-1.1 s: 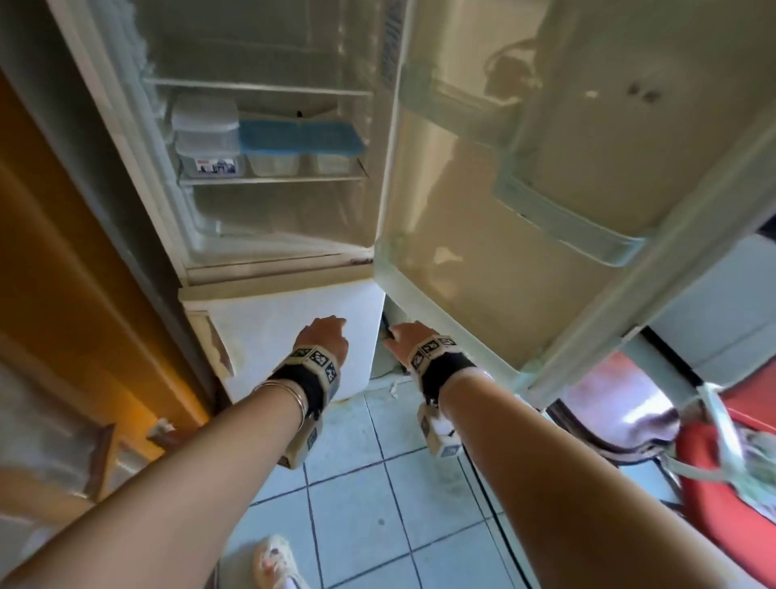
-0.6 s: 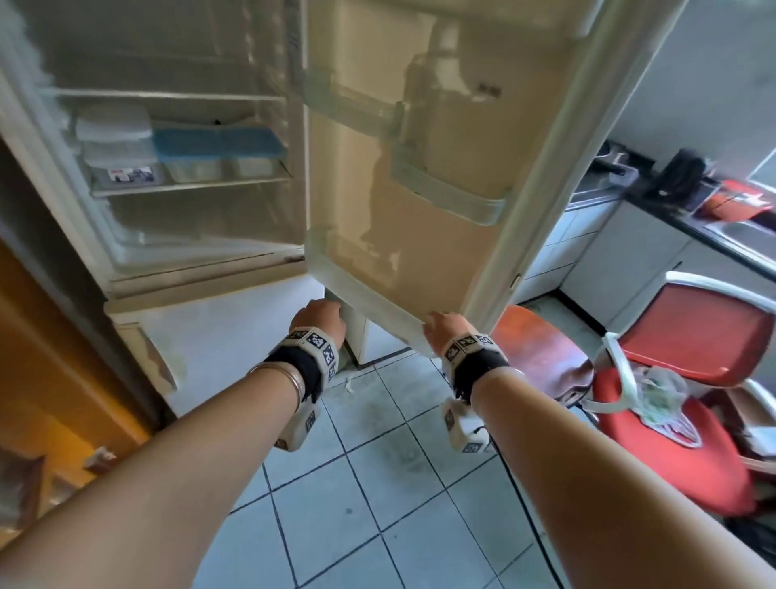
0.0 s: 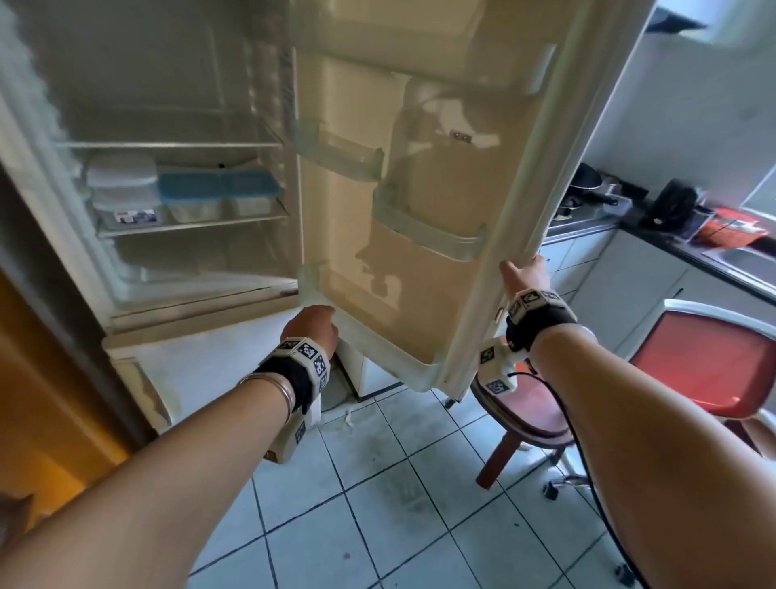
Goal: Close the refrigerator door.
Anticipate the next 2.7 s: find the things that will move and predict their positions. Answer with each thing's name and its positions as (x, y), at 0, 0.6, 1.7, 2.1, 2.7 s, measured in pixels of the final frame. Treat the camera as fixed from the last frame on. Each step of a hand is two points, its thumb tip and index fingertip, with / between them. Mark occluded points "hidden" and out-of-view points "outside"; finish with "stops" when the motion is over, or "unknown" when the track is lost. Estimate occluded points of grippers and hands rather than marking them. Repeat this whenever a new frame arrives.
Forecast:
white upper refrigerator door: (424, 170) (378, 193) (195, 143) (198, 132) (202, 127)
left hand: (327, 319)/(329, 306) (270, 357)/(275, 332) (30, 218)/outside (8, 171)/outside (21, 145)/outside
right hand: (504, 264)/(522, 263) (381, 325)/(428, 307) (85, 256)/(83, 209) (76, 202)/(62, 160) (109, 193)/(94, 160)

